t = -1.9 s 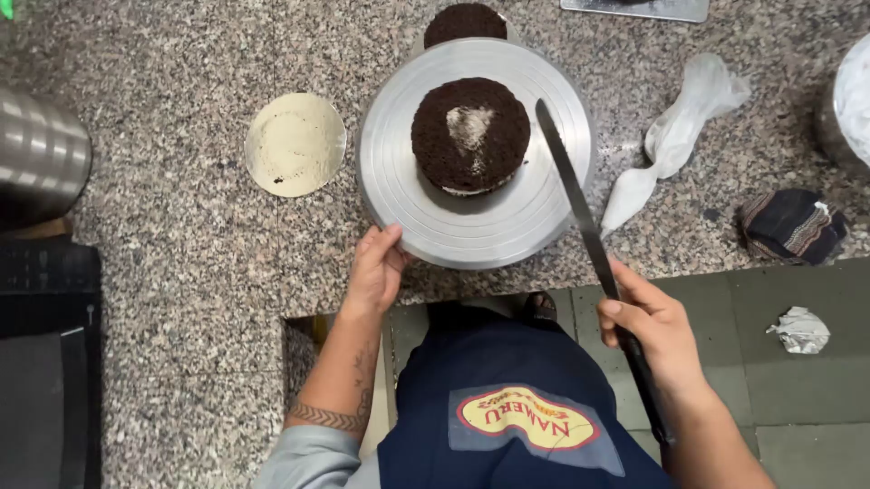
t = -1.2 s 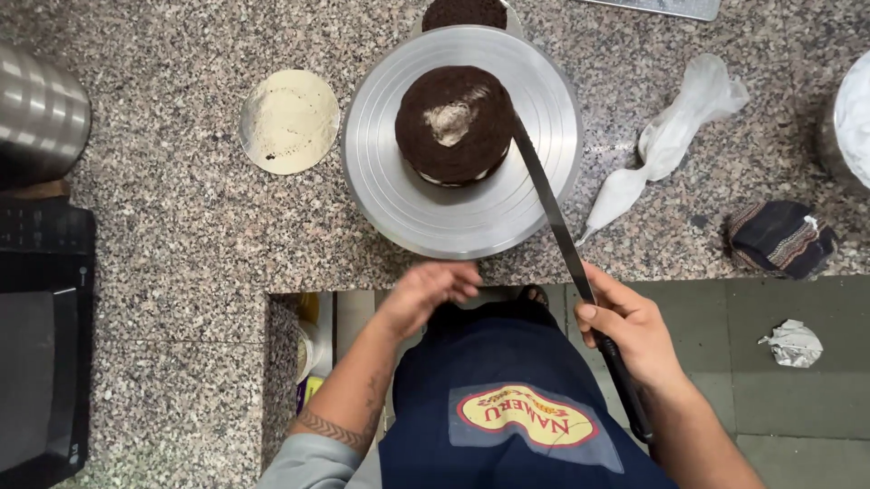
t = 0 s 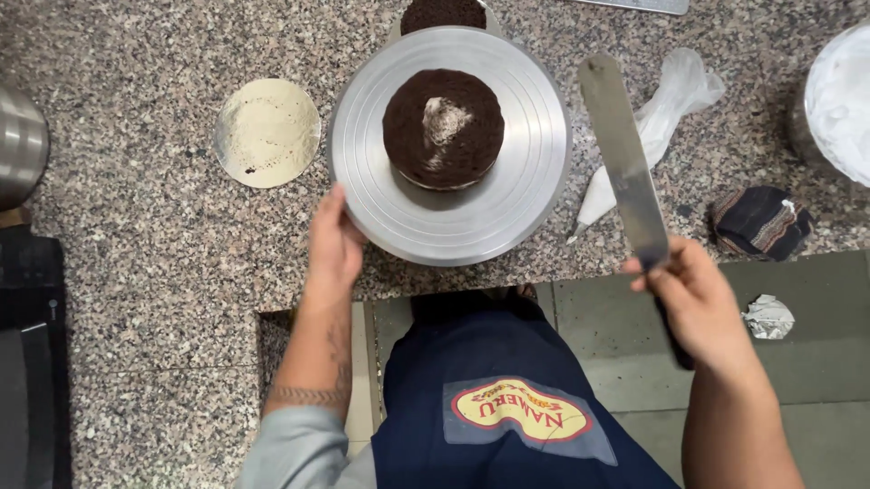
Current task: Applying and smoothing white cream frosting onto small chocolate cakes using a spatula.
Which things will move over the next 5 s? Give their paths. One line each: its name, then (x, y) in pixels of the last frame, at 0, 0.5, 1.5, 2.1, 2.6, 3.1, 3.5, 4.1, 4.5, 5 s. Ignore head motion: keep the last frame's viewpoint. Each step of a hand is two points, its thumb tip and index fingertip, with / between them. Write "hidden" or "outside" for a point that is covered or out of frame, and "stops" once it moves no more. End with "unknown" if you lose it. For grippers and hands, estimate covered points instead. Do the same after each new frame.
long metal spatula with black handle: (642, 217) (607, 206) (611, 214) (613, 198) (581, 198) (566, 198) (574, 198) (582, 214) (553, 197) (612, 203)
round metal cake turntable: (450, 145) (444, 144) (428, 151) (399, 159) stops
small layered chocolate cake: (443, 129) (439, 128) (422, 132) (388, 135) stops
white plastic piping bag: (657, 133) (657, 133) (657, 133) (657, 133) (602, 135) (547, 113) stops
dark striped cloth: (760, 221) (760, 221) (760, 221) (760, 221) (760, 221) (788, 205) outside (610, 179) (736, 113) (690, 205)
left hand: (337, 185)/(362, 183) (445, 299)/(454, 293) (428, 266)/(437, 257) (547, 293)/(533, 299) (526, 300)/(507, 308) (517, 299)/(495, 312) (519, 302)/(496, 313) (519, 305)/(493, 314) (519, 299)/(498, 312) (550, 293)/(529, 287)
right hand: (656, 270)/(646, 249) (622, 241)/(630, 194) (624, 257)/(638, 220) (641, 244)/(646, 224) (563, 190)/(573, 154) (789, 203)/(795, 195) outside (565, 206)/(585, 169) (683, 128)/(704, 82) (660, 242)/(662, 209)

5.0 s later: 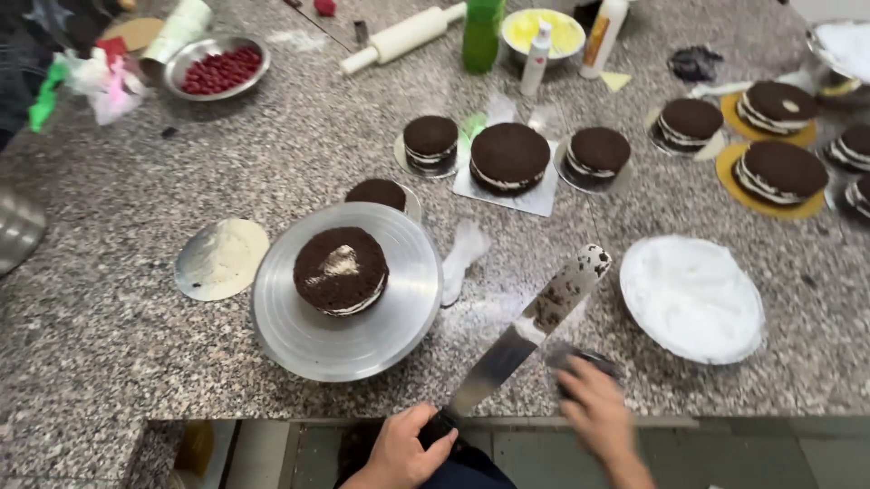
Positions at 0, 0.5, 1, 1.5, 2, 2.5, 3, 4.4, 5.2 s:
long metal spatula with black handle: (506, 356) (523, 387) (440, 415) (365, 450) outside outside outside (841, 389) (806, 411)
dark striped cloth: (582, 369) (603, 376) (462, 377) (539, 291) stops
left hand: (454, 431)/(439, 426) (484, 442)/(465, 431) (414, 478)/(394, 469) outside outside outside outside (636, 343)/(619, 299) (631, 337)/(616, 297)
right hand: (567, 403)/(562, 372) (609, 424)/(592, 365) (482, 364)/(453, 365) (473, 396)/(476, 334) outside outside outside (848, 401)/(792, 366) (850, 455)/(810, 402)

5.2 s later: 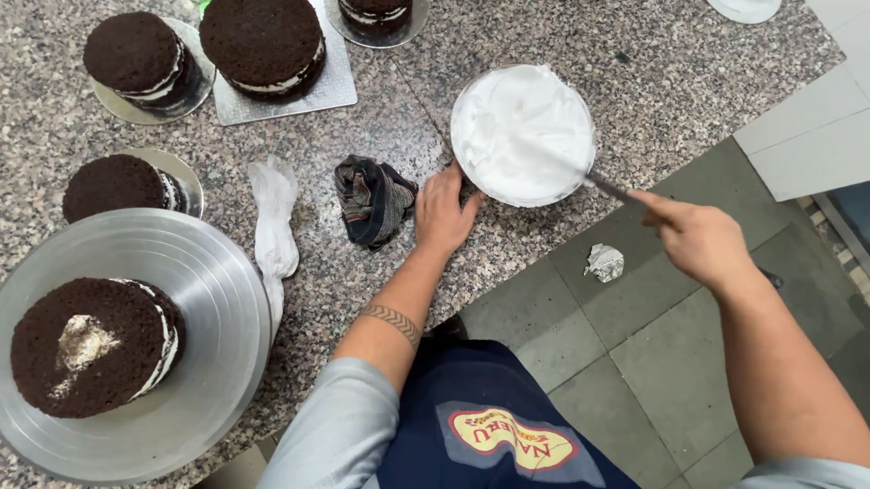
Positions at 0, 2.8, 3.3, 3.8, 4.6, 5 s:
long metal spatula with black handle: (632, 200) hidden (612, 161) (688, 164) (566, 197) (440, 209)
left hand: (481, 193)/(454, 156) outside (415, 303)/(390, 307) (412, 344)/(404, 341) (413, 393)/(406, 389) (372, 405)/(367, 398)

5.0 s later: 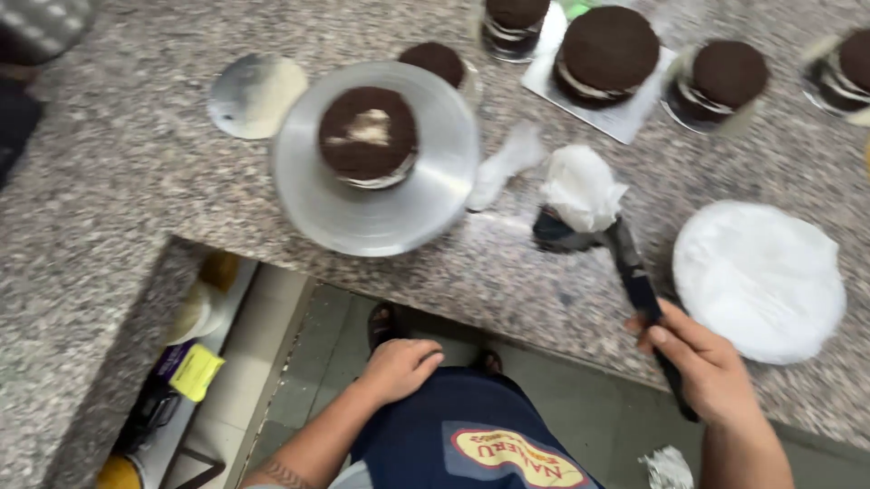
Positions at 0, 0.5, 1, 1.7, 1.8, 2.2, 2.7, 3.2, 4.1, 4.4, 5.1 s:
long metal spatula with black handle: (633, 276) (456, 191) (541, 173) (640, 260) (673, 287) (789, 393) (734, 381) (721, 414) (754, 405) (678, 341) (493, 214)
round metal cake turntable: (375, 158) (375, 158) (370, 131) (358, 162) (348, 158) (352, 167) (421, 192) (454, 174) (457, 179) (468, 177) (459, 173)
small layered chocolate cake: (368, 137) (368, 137) (359, 112) (352, 143) (342, 141) (347, 152) (426, 175) (464, 160) (465, 164) (474, 160) (463, 155)
left hand: (437, 358)/(435, 350) (327, 266)/(325, 259) (314, 296)/(352, 266) (255, 182)/(253, 168) (253, 169)/(250, 151) (272, 138)/(280, 123) (344, 132)/(350, 121) (376, 120)/(386, 114) (373, 132)/(379, 123) (367, 155)/(390, 158) (357, 245)/(380, 263)
right hand: (657, 335)/(643, 307) (487, 242)/(482, 209) (535, 213)/(530, 210) (635, 300)/(632, 287) (675, 325)/(673, 309) (790, 405)/(809, 380) (738, 395)/(736, 371) (715, 462)/(725, 423) (767, 431)/(761, 413) (684, 364)/(679, 351) (503, 273)/(505, 229)

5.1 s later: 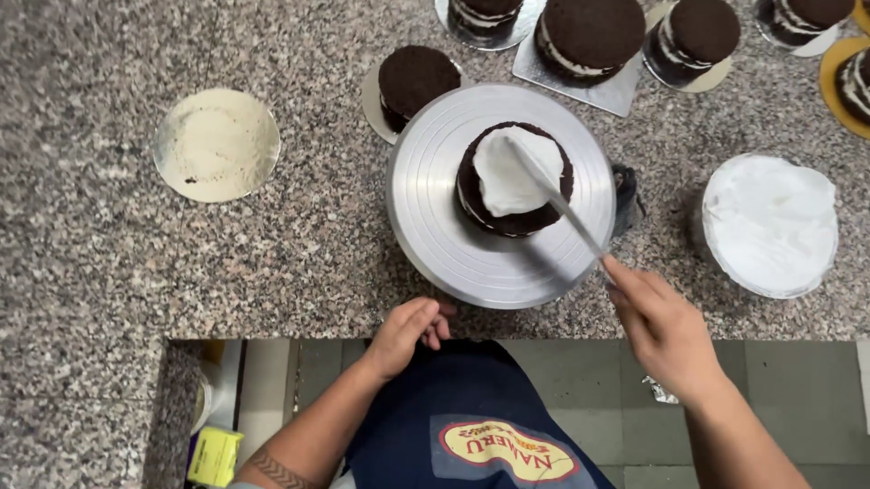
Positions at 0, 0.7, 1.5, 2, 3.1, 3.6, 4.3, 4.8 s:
long metal spatula with black handle: (594, 244) (649, 247) (638, 235) (635, 233) (813, 313) (811, 323) (756, 326) (736, 325)
round metal cake turntable: (500, 196) (499, 203) (496, 208) (495, 199) (479, 203) (474, 198) (479, 214) (497, 208)
small layered chocolate cake: (514, 179) (507, 181) (498, 183) (497, 173) (483, 184) (477, 181) (486, 194) (500, 192)
left hand: (429, 305)/(449, 313) (438, 314)/(441, 312) (439, 285)/(452, 286) (466, 301)/(480, 300) (420, 291)/(434, 281) (429, 287)/(433, 277) (416, 280)/(426, 264) (492, 355)/(511, 345)
right hand: (626, 302)/(616, 259) (642, 293)/(641, 263) (621, 273)/(625, 247) (624, 270)/(624, 243) (810, 343)/(834, 311) (815, 326)/(822, 295) (762, 346)/(762, 319) (737, 338)/(729, 317)

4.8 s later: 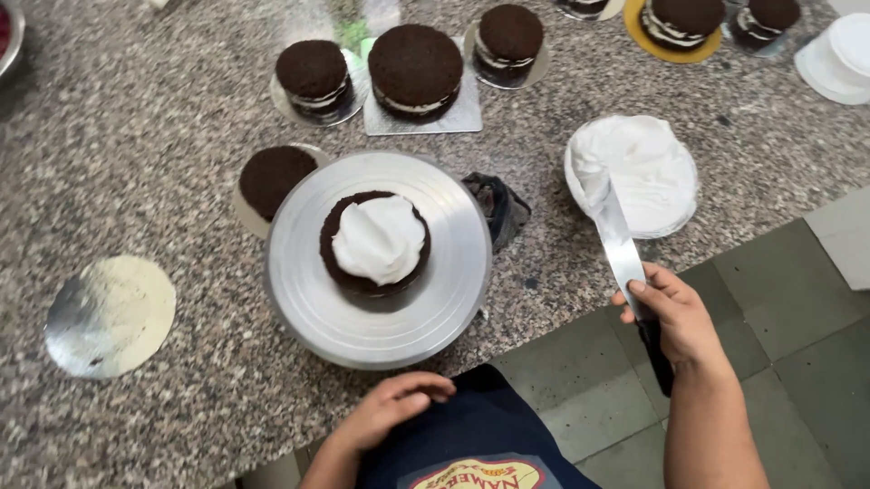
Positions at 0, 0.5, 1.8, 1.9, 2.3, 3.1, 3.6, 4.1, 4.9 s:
long metal spatula with black handle: (629, 274) (575, 256) (499, 290) (498, 294) (551, 278) (520, 257) (538, 277) (506, 275) (503, 287)
small layered chocolate cake: (375, 244) (376, 244) (389, 243) stops
left hand: (423, 399)/(443, 379) (427, 435)/(435, 409) (331, 369)/(341, 342) (367, 388)/(382, 358) (348, 363)/(364, 348) (339, 371)/(360, 350) (345, 370)/(366, 355) (366, 391)/(391, 379) (360, 390)/(385, 377)
right hand: (634, 287)/(623, 269) (587, 281)/(573, 271) (525, 333)/(503, 288) (522, 341)/(500, 293) (552, 312)/(535, 273) (542, 324)/(516, 279) (536, 317)/(518, 273) (535, 322)/(512, 275) (544, 327)/(519, 284)

